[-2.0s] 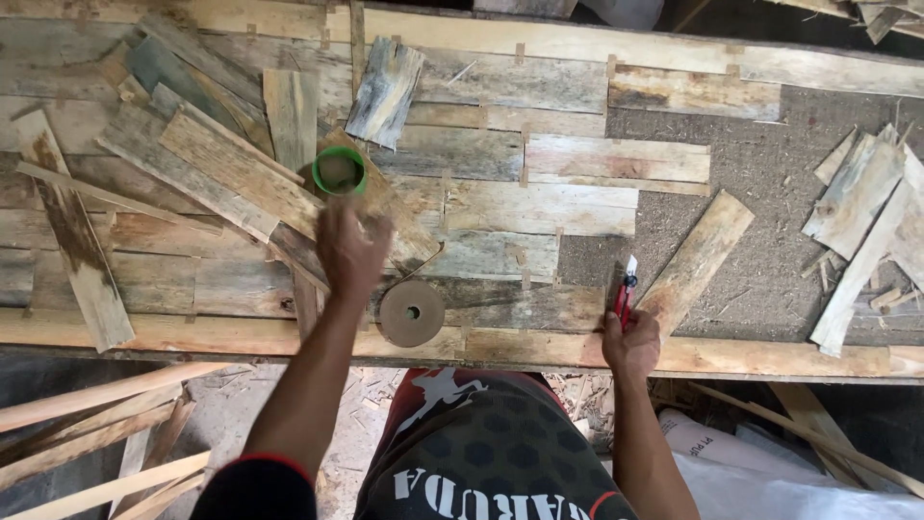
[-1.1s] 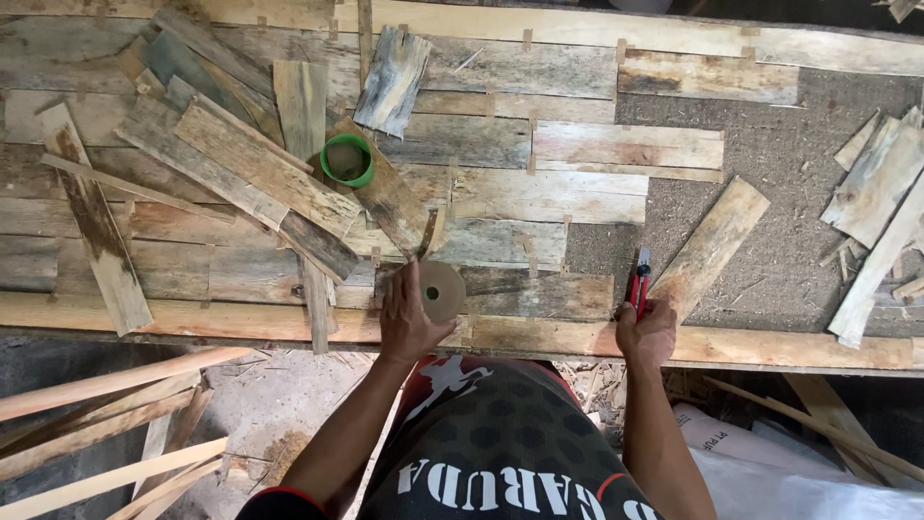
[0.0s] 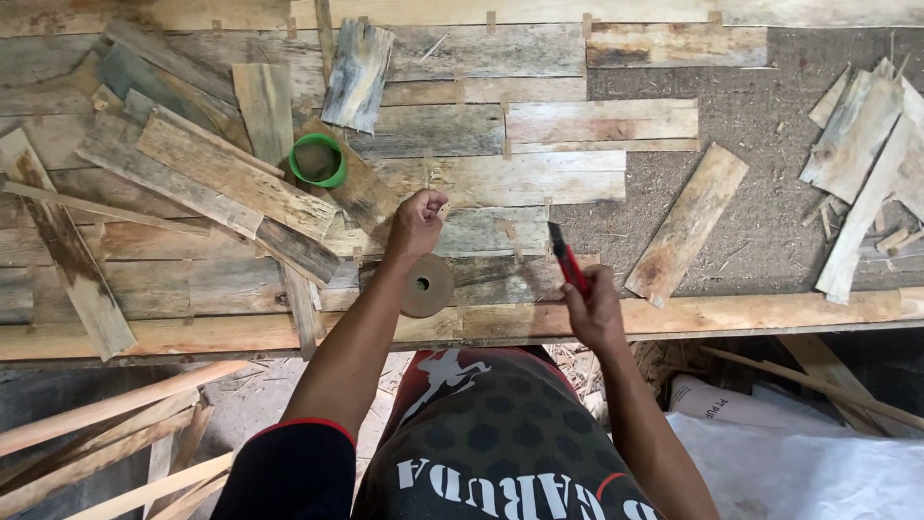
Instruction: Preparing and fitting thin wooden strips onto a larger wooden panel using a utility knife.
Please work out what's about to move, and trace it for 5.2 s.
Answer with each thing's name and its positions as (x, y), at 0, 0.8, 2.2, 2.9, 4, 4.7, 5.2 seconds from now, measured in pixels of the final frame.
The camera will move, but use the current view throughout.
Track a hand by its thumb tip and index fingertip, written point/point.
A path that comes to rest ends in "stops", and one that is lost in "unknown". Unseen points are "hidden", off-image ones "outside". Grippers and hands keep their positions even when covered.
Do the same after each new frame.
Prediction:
red utility knife: (569, 263) (484, 247) (497, 243) (496, 249) (495, 191) (502, 189) (492, 182)
left hand: (434, 214)/(441, 197) (442, 239)/(460, 216) (442, 237)/(446, 220) (447, 232)/(448, 221) (450, 222)/(456, 227) (458, 225)/(462, 220) (458, 229)/(458, 228)
right hand: (572, 285)/(582, 277) (503, 264)/(498, 247) (516, 263)/(514, 254) (513, 273)/(511, 250) (476, 220)/(471, 224) (479, 218)/(477, 221) (464, 231)/(473, 221)

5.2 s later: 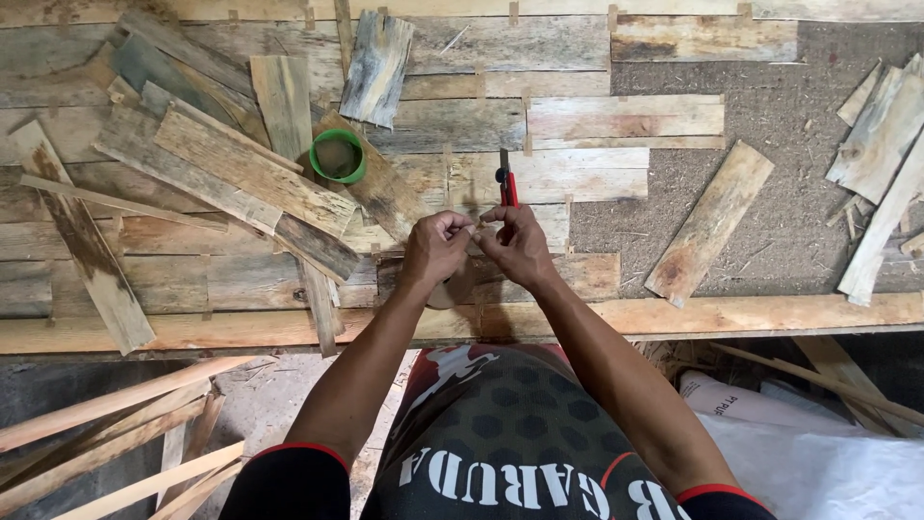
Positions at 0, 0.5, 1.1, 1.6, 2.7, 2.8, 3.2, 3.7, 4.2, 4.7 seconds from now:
red utility knife: (507, 183) (510, 182) (519, 216) (495, 239) (493, 244) (501, 244) (522, 249) (541, 256) (571, 261) (601, 289)
brown paper tape roll: (448, 285) (448, 285) (448, 285) (448, 285) (448, 285) (448, 285) (448, 285) (448, 285) (448, 285) (426, 267)
left hand: (471, 231)/(471, 229) (474, 230)/(465, 222) (462, 226)/(468, 206) (463, 226)/(471, 209) (471, 233)/(470, 214) (469, 230)/(466, 212) (456, 198)/(472, 191) (466, 187)/(471, 197) (490, 226)/(492, 234) (489, 225)/(487, 228)
right hand: (477, 233)/(486, 223) (490, 220)/(488, 223) (531, 245)/(531, 205) (517, 257)/(504, 239) (531, 264)/(500, 241) (536, 261)/(509, 244) (540, 267)/(533, 241) (553, 279)/(554, 253) (575, 288)/(590, 251) (601, 316)/(617, 283)

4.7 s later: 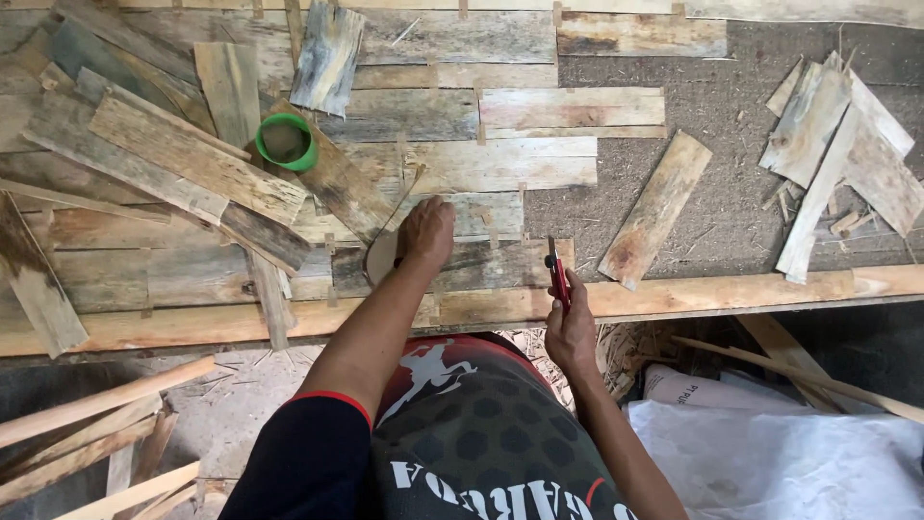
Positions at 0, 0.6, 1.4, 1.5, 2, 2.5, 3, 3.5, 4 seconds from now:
red utility knife: (557, 276) (601, 277) (572, 253) (558, 254) (518, 252) (435, 224) (453, 223) (433, 218) (470, 201)
brown paper tape roll: (384, 259) (384, 261) (398, 272) (398, 271) (392, 268) (391, 272) (393, 274) (412, 284) (397, 287)
left hand: (448, 219)/(446, 223) (352, 329)/(354, 329) (401, 271)/(360, 266) (408, 272)/(365, 265) (386, 270)/(356, 258) (387, 273)/(354, 257) (388, 274)/(352, 257) (393, 285)/(393, 254) (404, 288)/(363, 226)
right hand: (559, 302)/(572, 269) (594, 299)/(610, 272) (565, 293)/(552, 273) (552, 293)/(537, 276) (516, 290)/(500, 280) (427, 270)/(425, 266) (445, 260)/(446, 266) (420, 250)/(427, 251) (463, 225)/(460, 233)

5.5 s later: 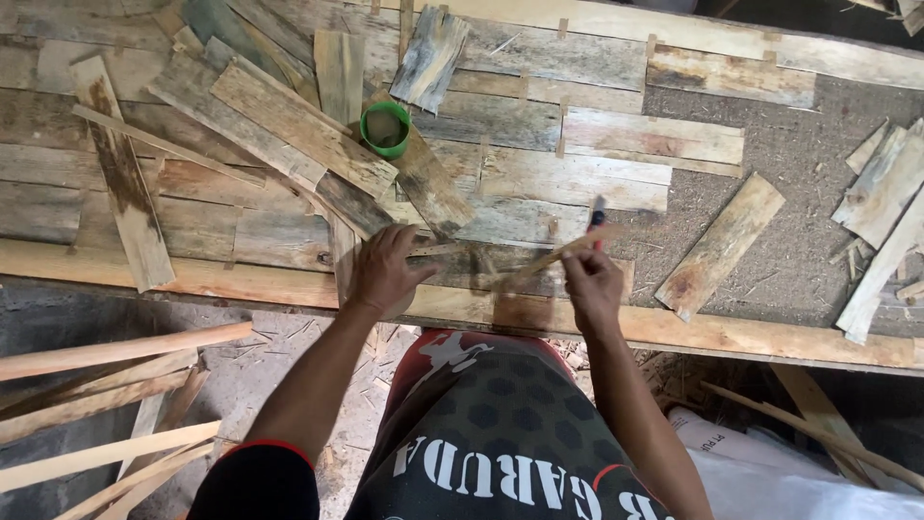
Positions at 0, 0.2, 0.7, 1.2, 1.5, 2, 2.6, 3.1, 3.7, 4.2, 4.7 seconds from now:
red utility knife: (596, 227) (545, 226) (539, 242) (569, 275) (564, 267) (561, 262) (550, 256) (572, 280) (584, 278) (574, 265) (568, 262)
left hand: (437, 271)/(416, 227) (495, 243)/(487, 237) (524, 239)/(528, 228) (525, 252)/(534, 232) (532, 253)/(544, 235) (532, 247)/(548, 233) (531, 247)/(545, 234) (538, 245)/(536, 235) (539, 251)/(542, 229) (539, 244)/(538, 232) (533, 245)/(546, 227)
right hand: (566, 256)/(566, 260) (525, 264)/(527, 269) (521, 278)/(523, 276) (585, 302)/(582, 279) (583, 287)/(574, 272) (582, 283)/(573, 268) (579, 278)/(562, 259) (593, 299)/(584, 285) (595, 304)/(594, 281) (592, 291)/(585, 273) (588, 287)/(577, 271)

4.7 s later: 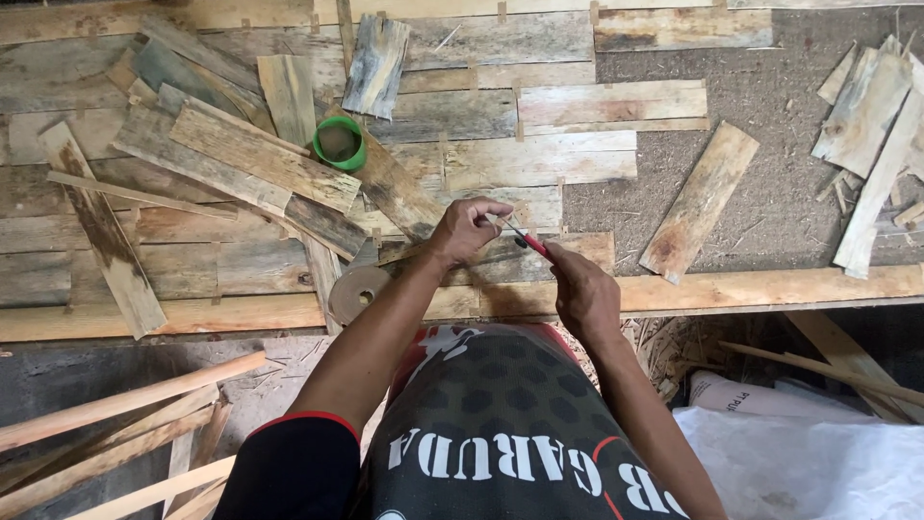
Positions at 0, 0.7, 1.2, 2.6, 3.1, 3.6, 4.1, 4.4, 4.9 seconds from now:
red utility knife: (533, 243) (528, 242) (524, 236) (534, 241) (532, 239) (522, 235) (521, 235) (538, 249) (559, 252)
right hand: (556, 264)/(543, 250) (550, 262)/(541, 246) (552, 253)/(536, 238) (558, 257)/(545, 241) (556, 259)/(543, 241) (552, 255)/(535, 235) (551, 252)/(533, 235) (565, 269)/(549, 253) (575, 273)/(571, 256)

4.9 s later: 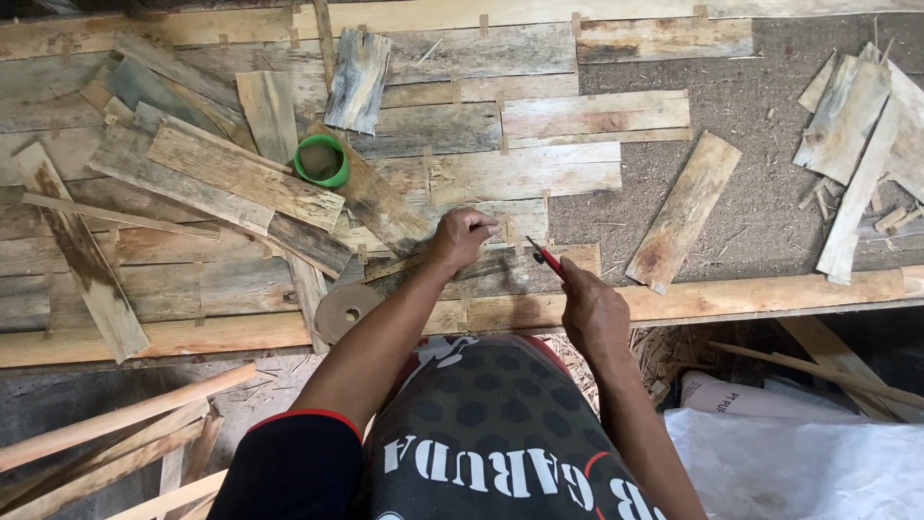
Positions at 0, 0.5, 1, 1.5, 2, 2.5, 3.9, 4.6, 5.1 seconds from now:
red utility knife: (550, 260) (527, 254) (519, 248) stops
right hand: (566, 281)/(562, 263) (553, 274)/(538, 261) (546, 270)/(531, 251) (546, 269)/(530, 250) (546, 269)/(531, 249) (549, 272)/(533, 254) (540, 269)/(525, 254) (537, 268)/(526, 250) (545, 270)/(529, 249)

